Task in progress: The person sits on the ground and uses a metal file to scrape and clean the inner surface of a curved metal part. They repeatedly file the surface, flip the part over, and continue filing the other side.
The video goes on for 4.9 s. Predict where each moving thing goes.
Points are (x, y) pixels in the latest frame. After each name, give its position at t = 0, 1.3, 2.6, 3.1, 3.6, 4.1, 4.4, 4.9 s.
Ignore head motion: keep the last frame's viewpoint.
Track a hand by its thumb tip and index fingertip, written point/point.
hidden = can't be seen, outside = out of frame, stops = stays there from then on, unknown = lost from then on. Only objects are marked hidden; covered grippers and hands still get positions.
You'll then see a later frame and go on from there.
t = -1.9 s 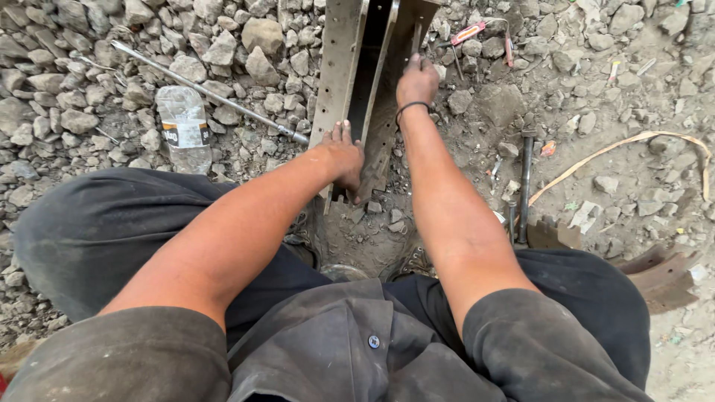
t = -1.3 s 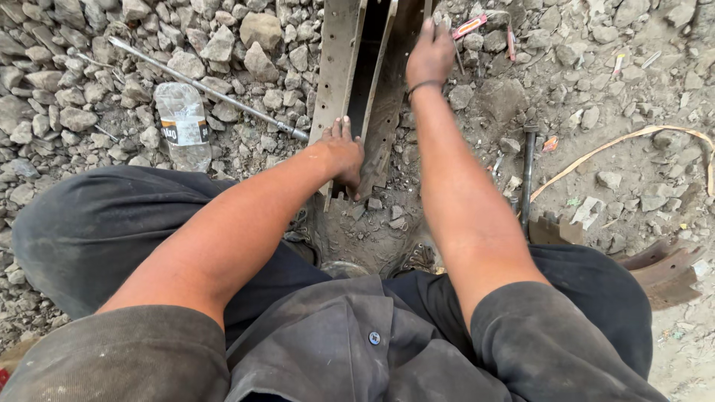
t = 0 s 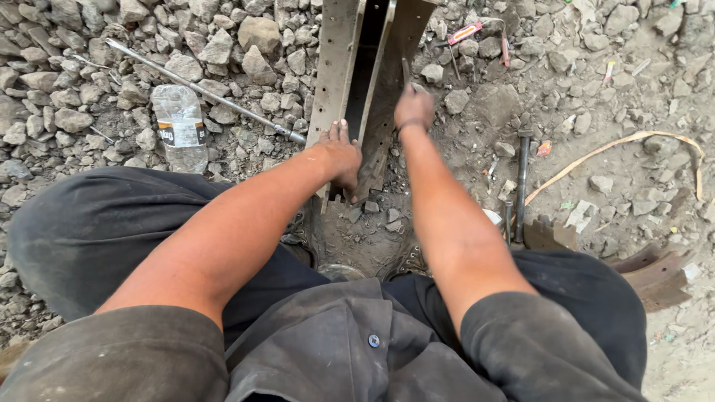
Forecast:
small metal file: (407, 76) (417, 71) (400, 108) (384, 97) (387, 78) (396, 66) (403, 48) (400, 63)
right hand: (409, 65)/(411, 75) (418, 77)/(415, 89) (400, 96)/(402, 110) (388, 94)/(392, 106) (389, 86)/(390, 99) (395, 77)/(400, 92) (400, 62)/(400, 79) (400, 70)/(404, 79)

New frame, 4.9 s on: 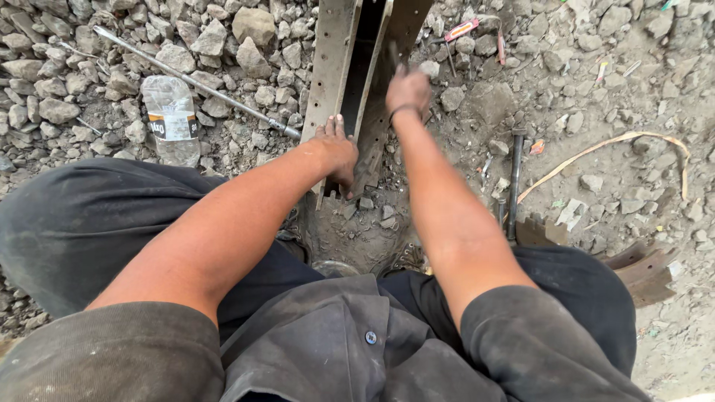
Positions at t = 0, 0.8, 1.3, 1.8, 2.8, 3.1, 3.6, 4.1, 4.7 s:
small metal file: (395, 59) (386, 80) (379, 94) (382, 80) (374, 95) (381, 91) (378, 92) (388, 56) (378, 96)
right hand: (396, 66)/(400, 76) (387, 84)/(394, 98) (383, 94)/(388, 106) (382, 84)/(386, 98) (382, 72)/(388, 89) (384, 78)/(388, 95) (385, 79)/(389, 94) (387, 64)/(390, 80) (383, 71)/(389, 87)

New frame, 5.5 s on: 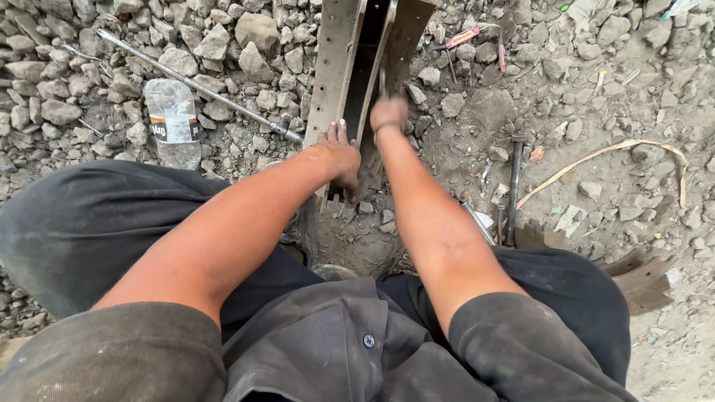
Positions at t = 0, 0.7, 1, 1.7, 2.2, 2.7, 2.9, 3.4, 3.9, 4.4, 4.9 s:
curved metal brake shoe: (360, 79) (359, 79) (360, 77) (359, 76) (359, 77) (352, 75) (339, 75) (320, 57) (335, 73) (342, 85) (348, 91)
small metal file: (383, 86) (378, 112) (377, 128) (393, 99) (402, 97) (393, 115) (366, 138) (342, 124) (384, 103) (367, 135) (360, 144)
left hand: (351, 202)/(350, 138) (356, 200)/(353, 138) (356, 197)/(353, 135) (356, 198)/(351, 138) (355, 198)/(350, 141) (346, 192)/(342, 137) (334, 181)/(333, 140) (323, 159)/(320, 123) (310, 157)/(309, 139) (308, 166)/(303, 152) (314, 159)/(311, 146)
right hand: (388, 72)/(388, 84) (382, 106)/(395, 112) (376, 121)/(393, 124) (394, 104)/(410, 105) (397, 104)/(414, 106) (392, 137)/(400, 124) (372, 143)/(383, 139) (351, 132)/(355, 129) (381, 110)/(384, 107) (378, 147)/(370, 142) (398, 140)/(399, 142)

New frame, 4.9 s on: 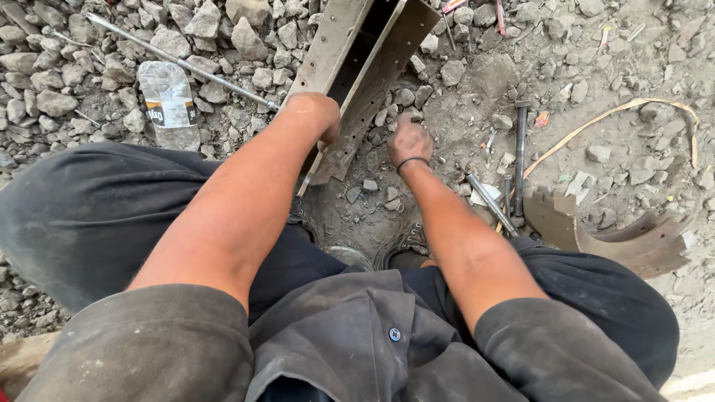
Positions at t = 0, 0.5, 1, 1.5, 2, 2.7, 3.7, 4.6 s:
small metal file: (365, 128) (358, 138) (382, 118) (360, 150) (378, 122) (372, 132) (356, 169) (400, 87)
left hand: (320, 144)/(316, 132) (317, 140)/(314, 128) (318, 145)/(314, 131) (321, 142)/(318, 130) (335, 160)/(324, 132) (318, 163)/(323, 132) stops
right hand: (403, 123)/(403, 125) (366, 135)/(365, 133) (382, 132)/(381, 130) (371, 151)/(370, 149) (381, 133)/(382, 137) (376, 144)/(377, 144) (370, 166)/(370, 168) (406, 95)/(409, 101)

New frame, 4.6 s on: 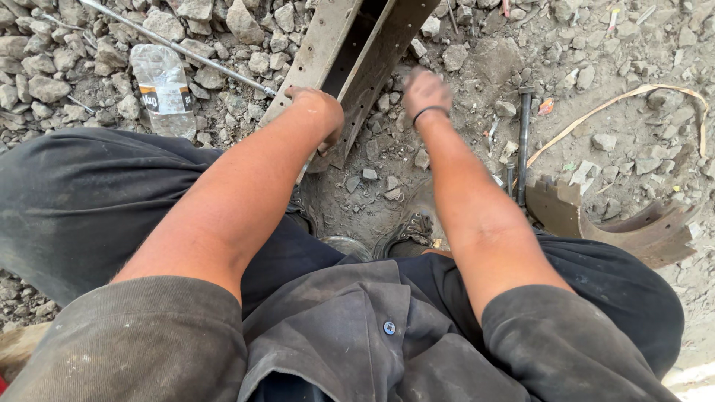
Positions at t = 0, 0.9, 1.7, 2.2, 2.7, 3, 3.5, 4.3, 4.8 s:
small metal file: (402, 74) hidden (414, 60) (391, 88) (408, 66) (392, 86) (380, 106) (390, 86) (371, 126)
right hand: (407, 83)/(411, 89) (435, 46)/(435, 58) (425, 76)/(420, 78) (417, 91)/(415, 87) (413, 87)/(413, 94) (401, 94)/(401, 98) (395, 106)/(395, 109) (398, 91)/(406, 90) (382, 114)/(391, 111)

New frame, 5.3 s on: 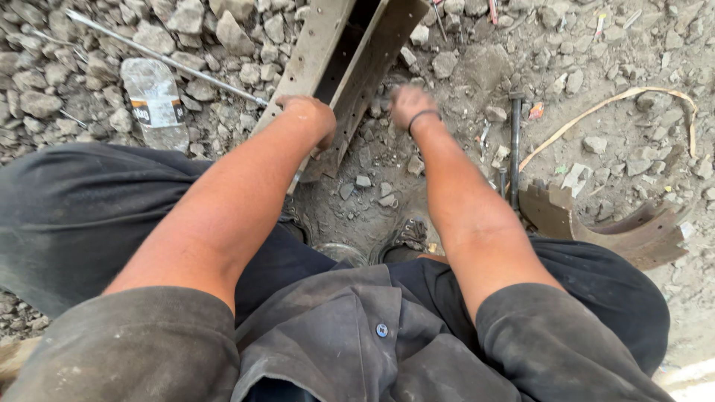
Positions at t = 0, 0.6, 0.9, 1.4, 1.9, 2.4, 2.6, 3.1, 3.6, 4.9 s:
small metal file: (385, 100) (394, 83) (398, 74) (400, 58) (402, 41) (404, 53) (399, 64) (388, 88) (358, 126) (341, 140)
left hand: (314, 155)/(313, 125) (313, 156)/(311, 127) (313, 156)/(311, 128) (313, 155)/(311, 126) (311, 155)/(309, 129) (313, 154)/(310, 128) (312, 153)/(311, 128) (313, 153)/(311, 126) (312, 152)/(307, 132) (297, 122)/(293, 119)
right hand: (398, 92)/(400, 93) (420, 50)/(425, 57) (409, 70)/(413, 70) (416, 55)/(425, 59) (408, 51)/(418, 47) (408, 63)/(410, 61) (410, 75)/(415, 71) (397, 106)/(397, 96) (384, 119)/(381, 115) (363, 137)/(364, 135)

